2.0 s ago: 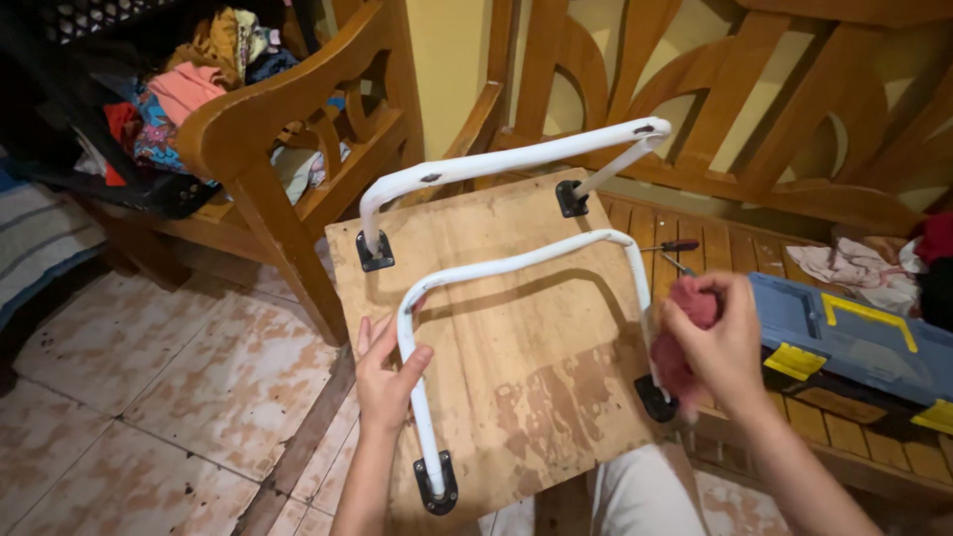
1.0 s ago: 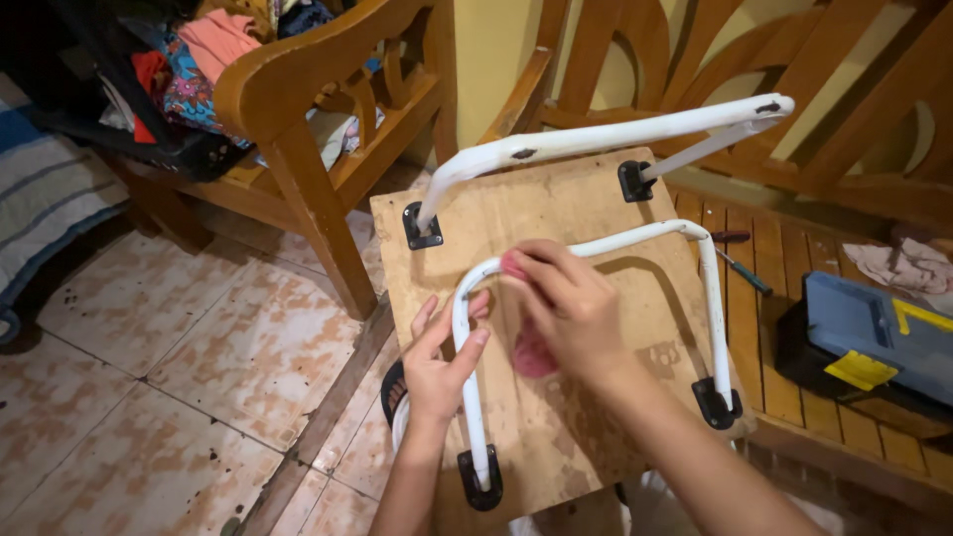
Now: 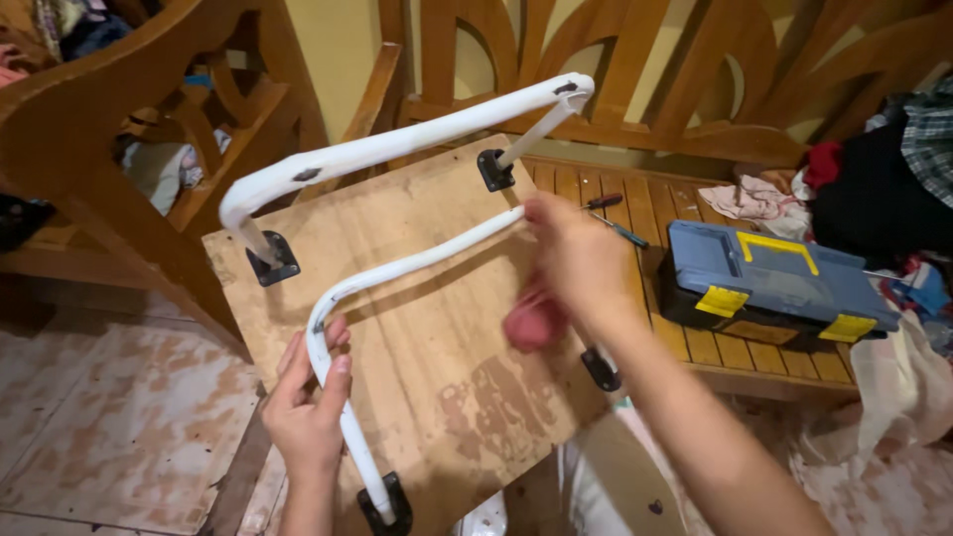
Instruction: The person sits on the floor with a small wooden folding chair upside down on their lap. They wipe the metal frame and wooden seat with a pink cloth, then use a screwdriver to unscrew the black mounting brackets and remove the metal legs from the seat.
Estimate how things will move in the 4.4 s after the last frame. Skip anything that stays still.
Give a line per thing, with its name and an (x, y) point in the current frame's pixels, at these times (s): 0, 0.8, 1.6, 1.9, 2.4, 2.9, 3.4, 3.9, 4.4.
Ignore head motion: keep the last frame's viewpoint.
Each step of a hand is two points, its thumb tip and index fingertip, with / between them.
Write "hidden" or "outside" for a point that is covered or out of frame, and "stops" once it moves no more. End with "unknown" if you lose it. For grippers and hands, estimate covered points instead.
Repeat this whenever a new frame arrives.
wooden folding chair with white metal legs: (420, 325) (419, 314) (426, 324) (417, 323) (427, 322) (442, 335) (444, 336) (438, 329) (437, 325)
pink cloth: (533, 316) (563, 307) (483, 296) (486, 320) (423, 362) (375, 385) (387, 406) (427, 373) (419, 401)
left hand: (347, 358)/(332, 325) (345, 351)/(320, 320) (349, 350)/(326, 315) (348, 351)/(323, 317) (345, 348)/(318, 316) (296, 355)/(327, 317) (297, 348)/(332, 320) (300, 347)/(334, 318) (322, 342)/(339, 314)
right hand: (528, 229)/(524, 205) (551, 228)/(564, 221) (405, 289)/(380, 265) (483, 258)/(459, 235) (356, 296)/(341, 281) (351, 333)/(331, 315) (342, 354)/(334, 342) (342, 408)/(337, 396) (377, 483)/(359, 479)

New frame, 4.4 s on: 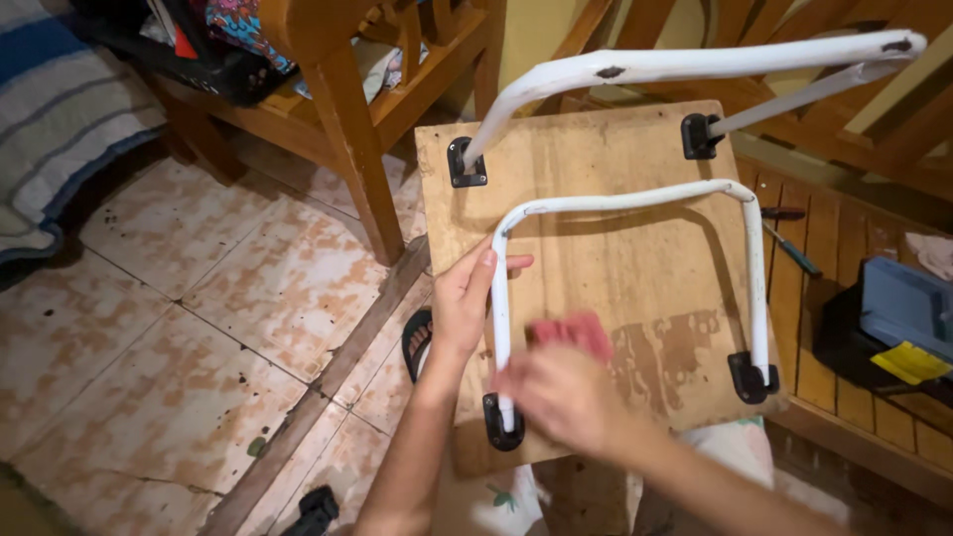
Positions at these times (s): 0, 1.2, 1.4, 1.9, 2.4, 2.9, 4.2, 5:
wooden folding chair with white metal legs: (596, 275) (596, 287) (595, 287) (593, 289) (596, 285) (579, 283) (567, 272) (560, 266)
pink cloth: (570, 337) (574, 350) (578, 369) (553, 358) (528, 348) (537, 304) (769, 457) (828, 453)
left hand: (487, 254)/(504, 235) (487, 256)/(500, 237) (486, 256)/(501, 237) (451, 256)/(495, 239) (452, 258)/(490, 240) (494, 273)/(480, 239) (487, 262)/(482, 239) (481, 265)/(476, 243)
right hand: (510, 394)/(497, 383) (500, 404)/(502, 401) (502, 426)/(507, 422) (498, 342)/(494, 325) (497, 286)/(497, 275) (518, 241)/(507, 212) (763, 385)/(767, 383) (783, 379)/(775, 366)

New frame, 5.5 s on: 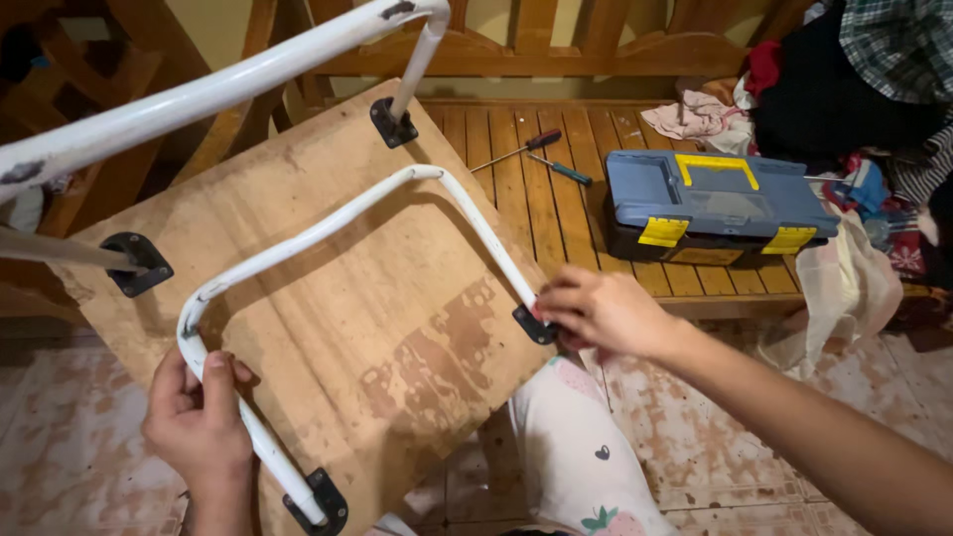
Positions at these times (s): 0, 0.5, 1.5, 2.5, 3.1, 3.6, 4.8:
wooden folding chair with white metal legs: (310, 305) (310, 294) (313, 291) (314, 286) (315, 287) (319, 296) (321, 309)
pink cloth: (573, 339) (578, 354) (585, 384) (616, 319) (624, 331) (587, 377) (592, 306)
left hand: (219, 356)/(208, 336) (202, 354)/(195, 341) (197, 361)/(194, 340) (208, 350)/(192, 328) (211, 344)/(201, 329) (210, 352)/(199, 332) (332, 471)/(312, 448)
right hand: (549, 321)/(543, 314) (562, 312)/(555, 298) (566, 337)/(558, 325) (539, 343)/(527, 321) (540, 346)/(535, 330) (557, 341)/(553, 331) (553, 279)/(543, 274)

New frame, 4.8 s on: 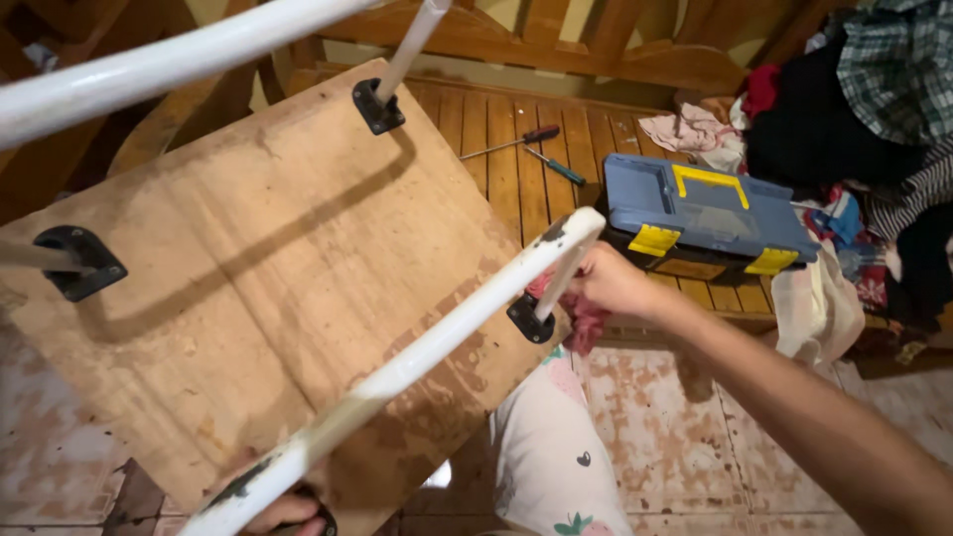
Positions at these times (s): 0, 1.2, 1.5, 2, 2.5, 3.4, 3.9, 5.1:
wooden folding chair with white metal legs: (290, 298) (274, 290) (283, 263) (301, 254) (281, 271) (259, 261) (250, 234) (284, 254)
pink cloth: (581, 317) (506, 305) (574, 307) (568, 312) (534, 282) (382, 500) (573, 258) (573, 258)
green-handled screwdriver: (555, 165) (555, 165) (555, 165) (555, 165) (555, 165) (550, 160) (547, 157) (472, 126)
left hand: (289, 477)/(268, 452) (290, 498)/(283, 488) (250, 433)/(253, 429) (227, 423)/(155, 356) (205, 351)/(197, 330) (197, 364)/(188, 348) (220, 322)/(213, 304) (198, 350)/(223, 318)
right hand: (545, 287)/(534, 281) (515, 302)/(501, 308) (552, 273)/(547, 266) (537, 264)/(531, 263) (523, 276)/(548, 260) (364, 464)/(357, 452) (539, 196)/(555, 171) (441, 118)/(454, 125)

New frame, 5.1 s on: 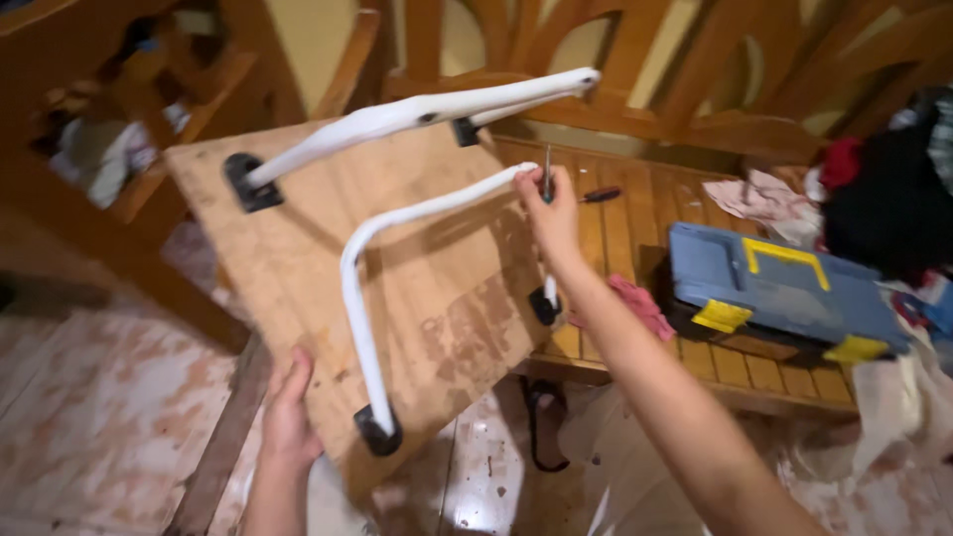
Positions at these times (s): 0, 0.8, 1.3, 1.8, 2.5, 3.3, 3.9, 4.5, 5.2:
wooden folding chair with white metal legs: (380, 275) (426, 288) (439, 291) (404, 281) (378, 285) (395, 291) (339, 309) (348, 326) (356, 315)
green-handled screwdriver: (546, 179) (644, 305) (648, 332) (687, 385) (629, 375) (668, 345) (598, 320) (634, 334) (621, 358)
left hand: (303, 350)/(321, 327) (269, 347)/(304, 325) (309, 366)/(299, 355) (291, 357)/(255, 349) (259, 410)/(248, 392) (287, 375)/(258, 374) (224, 428)/(143, 422) (526, 402)/(532, 336) (506, 399)/(530, 341)
right hand: (521, 171)/(531, 178) (598, 267)/(593, 283) (619, 309)/(617, 313) (695, 409)/(696, 377) (655, 420)/(639, 378) (651, 348)/(643, 340) (580, 339)/(575, 327) (608, 349)/(610, 339) (648, 375)/(640, 350)

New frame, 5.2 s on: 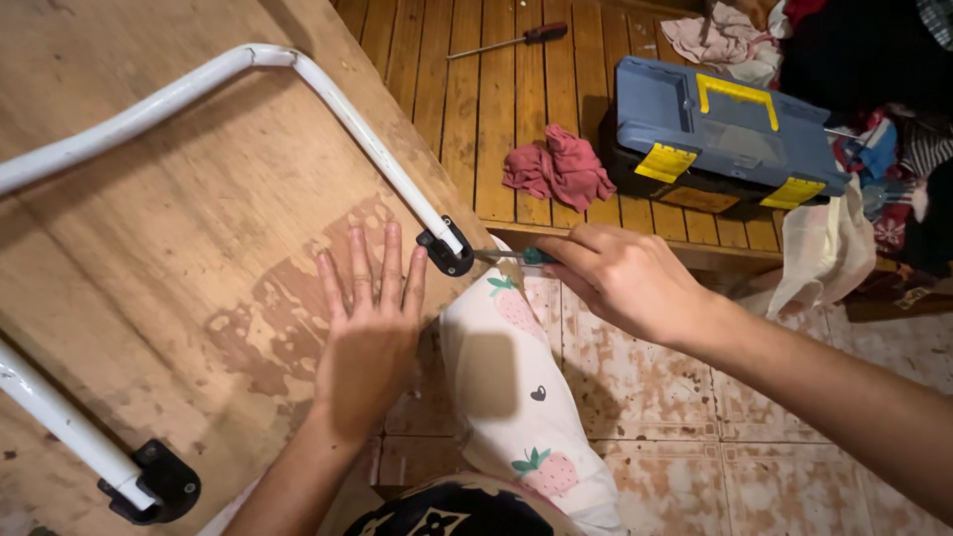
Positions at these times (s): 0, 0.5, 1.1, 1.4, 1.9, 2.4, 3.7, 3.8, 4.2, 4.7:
wooden folding chair with white metal legs: (156, 216) (162, 209) (171, 195) (169, 191) (174, 192) (193, 184) (170, 193) (166, 195) (162, 209) (125, 225)
green-handled screwdriver: (524, 256) (514, 247) (500, 241) (499, 249) (500, 249) (517, 235) (557, 209) (575, 173) (487, 220) (441, 182)
left hand: (393, 308)/(420, 238) (400, 305)/(420, 236) (400, 307)/(420, 238) (400, 308)/(423, 239) (399, 309)/(426, 242) (412, 318)/(423, 242) (409, 317)/(421, 262) (414, 312)/(415, 269) (385, 357)/(402, 320) (348, 362)/(318, 303)
right hand: (555, 275)/(548, 245) (570, 270)/(533, 227) (535, 263)/(550, 264) (515, 253)/(529, 260) (522, 243)/(541, 256) (530, 247)/(533, 223) (570, 228)/(574, 210) (579, 204)/(576, 196) (495, 239)/(476, 240) (435, 213)/(436, 238)

